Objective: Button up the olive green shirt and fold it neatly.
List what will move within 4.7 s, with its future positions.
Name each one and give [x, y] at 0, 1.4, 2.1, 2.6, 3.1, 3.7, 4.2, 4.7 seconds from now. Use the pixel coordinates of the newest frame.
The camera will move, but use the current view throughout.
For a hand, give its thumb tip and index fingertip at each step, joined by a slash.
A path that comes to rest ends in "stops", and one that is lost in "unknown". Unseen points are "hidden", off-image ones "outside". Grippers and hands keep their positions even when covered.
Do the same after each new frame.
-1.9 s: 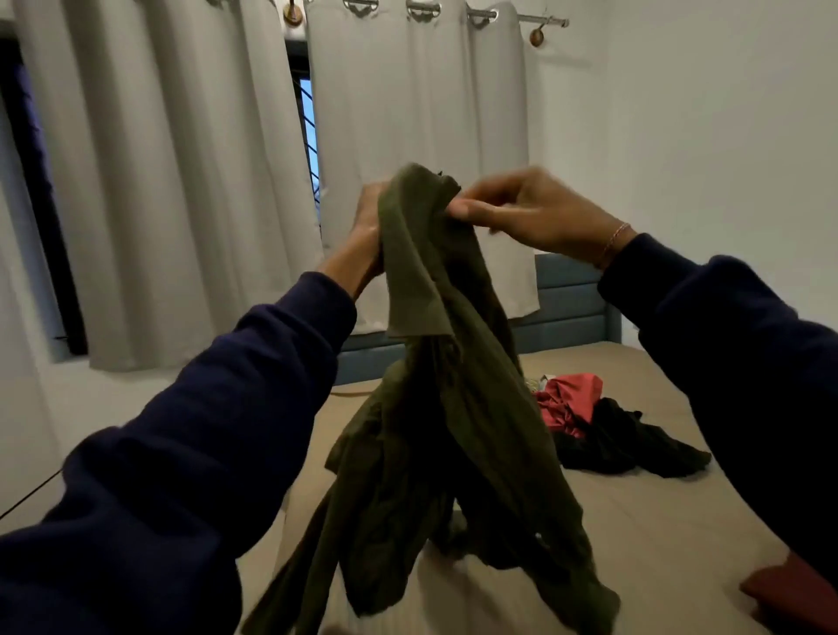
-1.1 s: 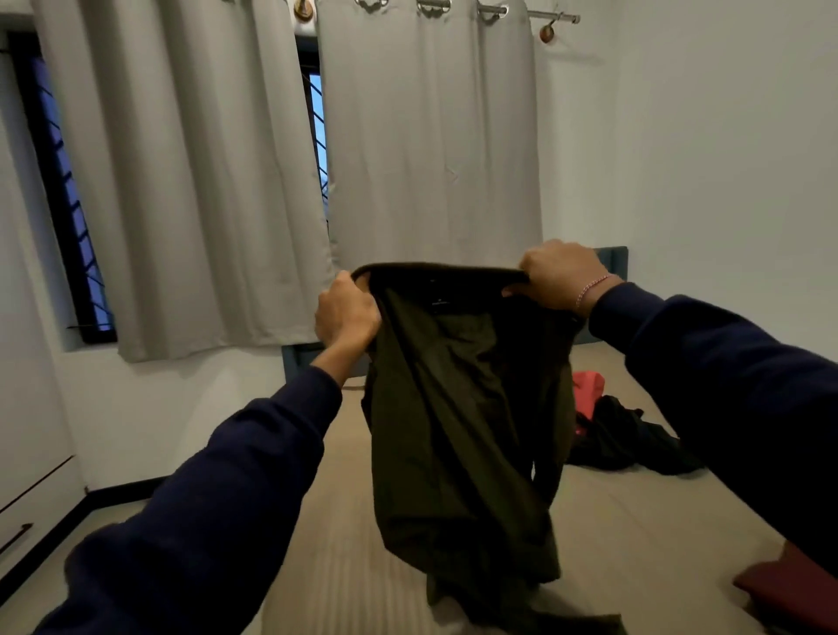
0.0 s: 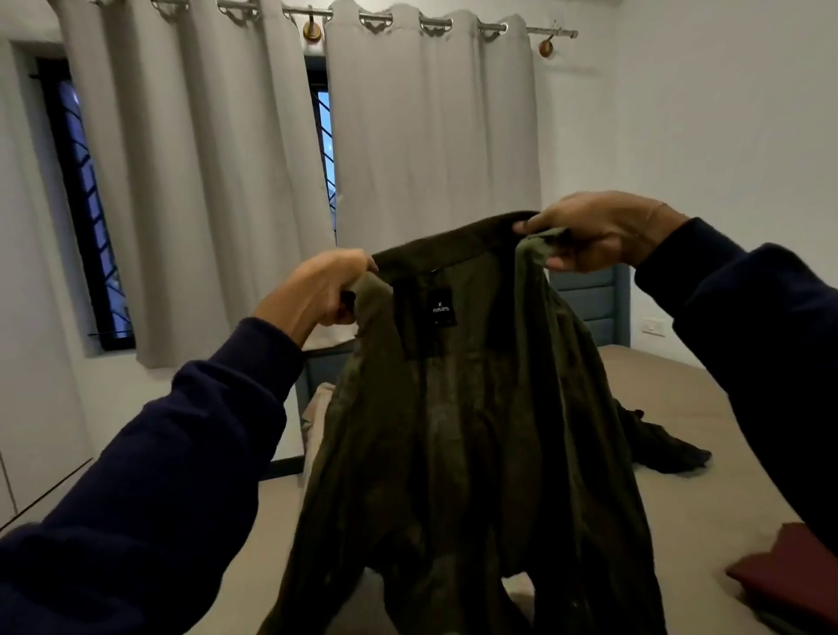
olive green shirt: [452, 452] [472, 448] [452, 547] [450, 549] [458, 516] [452, 550] stops
left hand: [372, 276]/[374, 287] [421, 272]/[430, 288] [391, 588]/[357, 596] [361, 568]/[353, 582] [477, 542]/[465, 549] outside outside outside
right hand: [519, 229]/[517, 234] [462, 255]/[492, 220] [502, 605]/[533, 621] [527, 549]/[528, 567] [486, 531]/[485, 531] outside outside outside

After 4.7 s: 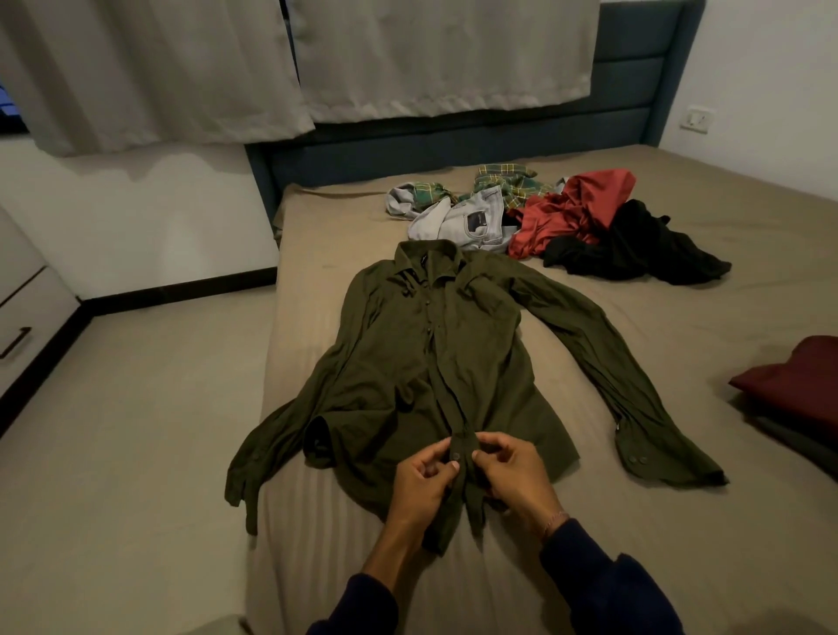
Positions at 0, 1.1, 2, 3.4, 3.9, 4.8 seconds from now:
left hand: [456, 466]/[455, 438] [462, 423]/[465, 420] [461, 445]/[463, 446] [458, 438]/[461, 453] [457, 444]/[463, 449] [445, 366]/[439, 360]
right hand: [475, 449]/[472, 438] [495, 412]/[501, 422] [472, 441]/[473, 439] [459, 474]/[466, 448] [472, 457]/[464, 448] [471, 379]/[476, 390]

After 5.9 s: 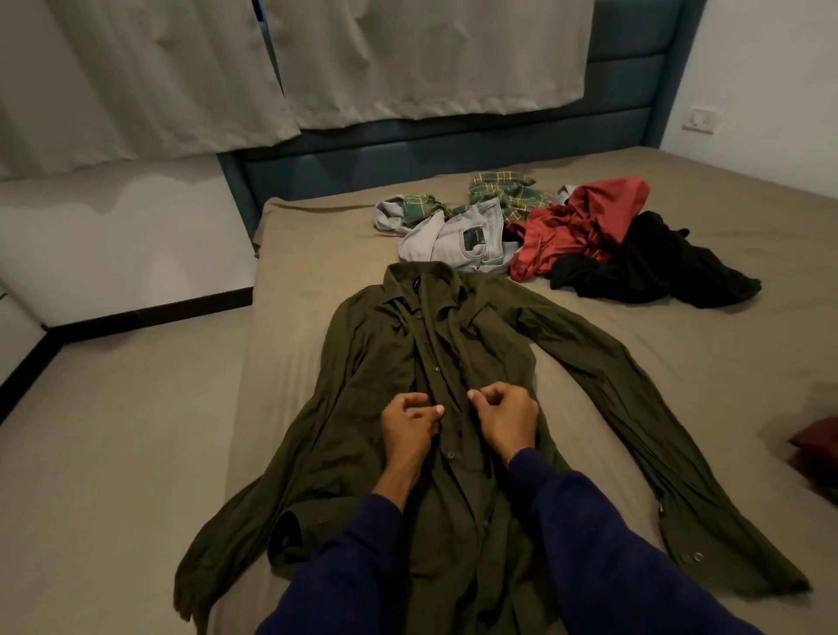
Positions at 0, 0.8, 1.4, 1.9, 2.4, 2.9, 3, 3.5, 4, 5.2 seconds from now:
olive green shirt: [449, 412] [443, 409] [445, 408] [444, 411] [441, 409] [441, 409] [440, 408] [440, 410] [448, 438] [485, 543]
left hand: [438, 409]/[428, 400] [446, 417]/[448, 416] [447, 417]/[450, 417] [446, 418]/[450, 419] [445, 414]/[445, 424] [440, 409]/[440, 427] [441, 407]/[444, 426] [442, 419]/[447, 424] [370, 445]/[359, 440] [404, 525]/[385, 511]
right hand: [471, 390]/[474, 397] [459, 413]/[459, 417] [461, 415]/[457, 419] [454, 425]/[448, 431] [446, 443]/[446, 434] [442, 441]/[441, 433] [446, 436]/[447, 426] [453, 428]/[451, 414] [518, 445]/[557, 431] [555, 515]/[578, 486]

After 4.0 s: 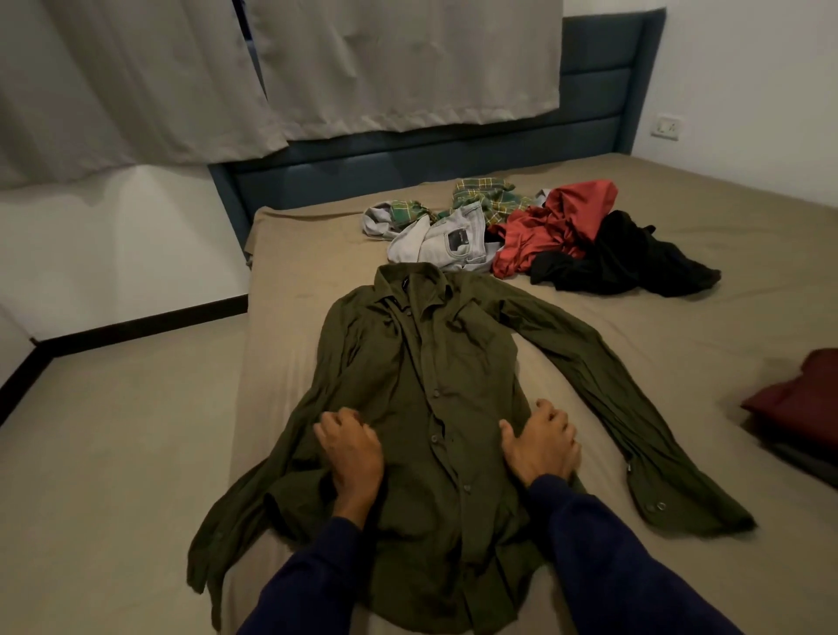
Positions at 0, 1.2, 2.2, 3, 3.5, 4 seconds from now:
olive green shirt: [439, 419] [474, 504] [458, 448] [459, 450] [454, 452] [451, 456]
left hand: [366, 429]/[356, 424] [400, 491]/[383, 480] [437, 393]/[435, 393] [442, 390]/[442, 387] [444, 398]/[445, 401] [440, 404]/[427, 398]
right hand: [503, 422]/[538, 409] [535, 475]/[556, 451] [464, 385]/[462, 390] [456, 391]/[447, 391] [448, 426]/[443, 409] [449, 423]/[445, 409]

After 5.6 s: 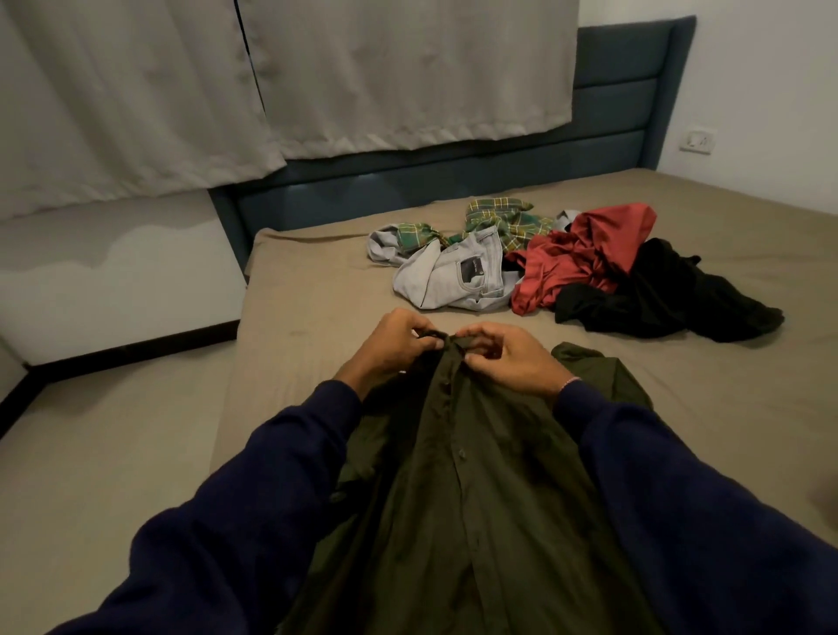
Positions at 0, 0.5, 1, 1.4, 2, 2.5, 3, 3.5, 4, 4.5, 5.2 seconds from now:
olive green shirt: [469, 517] [471, 537] [478, 569] [478, 574] [479, 580] [483, 586] [483, 587] [483, 596] [491, 612] [497, 628] outside
left hand: [438, 342]/[439, 345] [460, 349]/[447, 352] [453, 386]/[458, 384] [466, 377]/[460, 385] [469, 407]/[469, 392] [464, 384]/[472, 385] [470, 388]/[478, 385] [469, 403]/[478, 396] [485, 409]/[492, 403] [498, 442]/[500, 431] [442, 462]/[415, 449]
right hand: [469, 358]/[456, 340] [460, 359]/[473, 346] [462, 391]/[475, 374] [461, 390]/[480, 366] [469, 395]/[479, 382] [486, 403]/[486, 384] [489, 398]/[491, 385] [489, 419]/[492, 409] [509, 424]/[501, 420] [517, 442]/[514, 404] [521, 448]/[550, 425]

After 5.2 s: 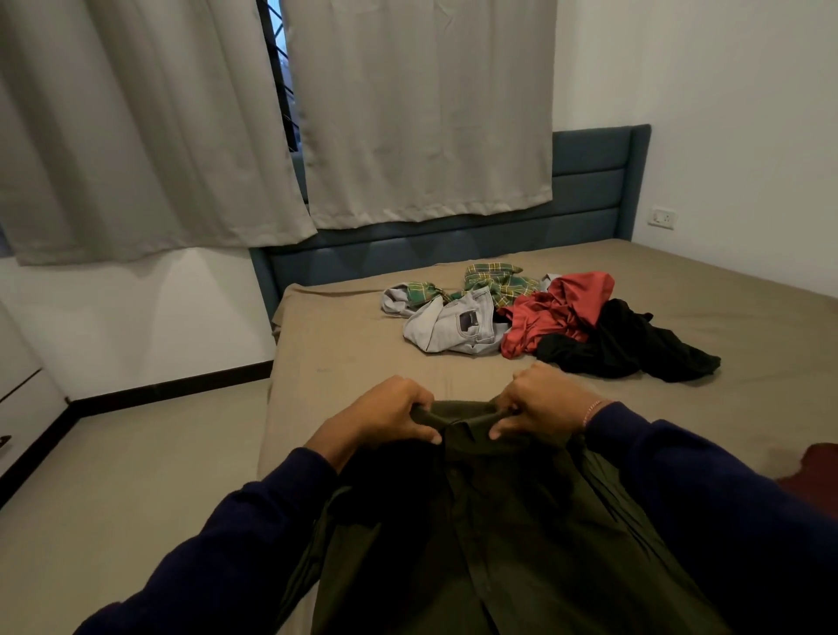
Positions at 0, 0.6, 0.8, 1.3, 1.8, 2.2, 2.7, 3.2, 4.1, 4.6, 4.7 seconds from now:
olive green shirt: [474, 556] [488, 580] [485, 586] [464, 442] [597, 417] [614, 428] [529, 366] [501, 252] [407, 322] [538, 350] [571, 360]
left hand: [441, 440]/[424, 432] [398, 542]/[415, 467] [387, 507]/[386, 490] [328, 292]/[333, 291] [446, 352]/[425, 293] [458, 333]/[461, 332] [369, 168]/[340, 155] outside outside outside/[431, 88] [479, 189]/[473, 222]
right hand: [492, 433]/[514, 422] [519, 499]/[489, 453] [537, 515]/[514, 487] [548, 285]/[551, 273] [639, 151]/[612, 161] [694, 133]/[694, 123] [712, 71]/[720, 85] outside [660, 24]/[511, 37] [475, 10]/outside outside

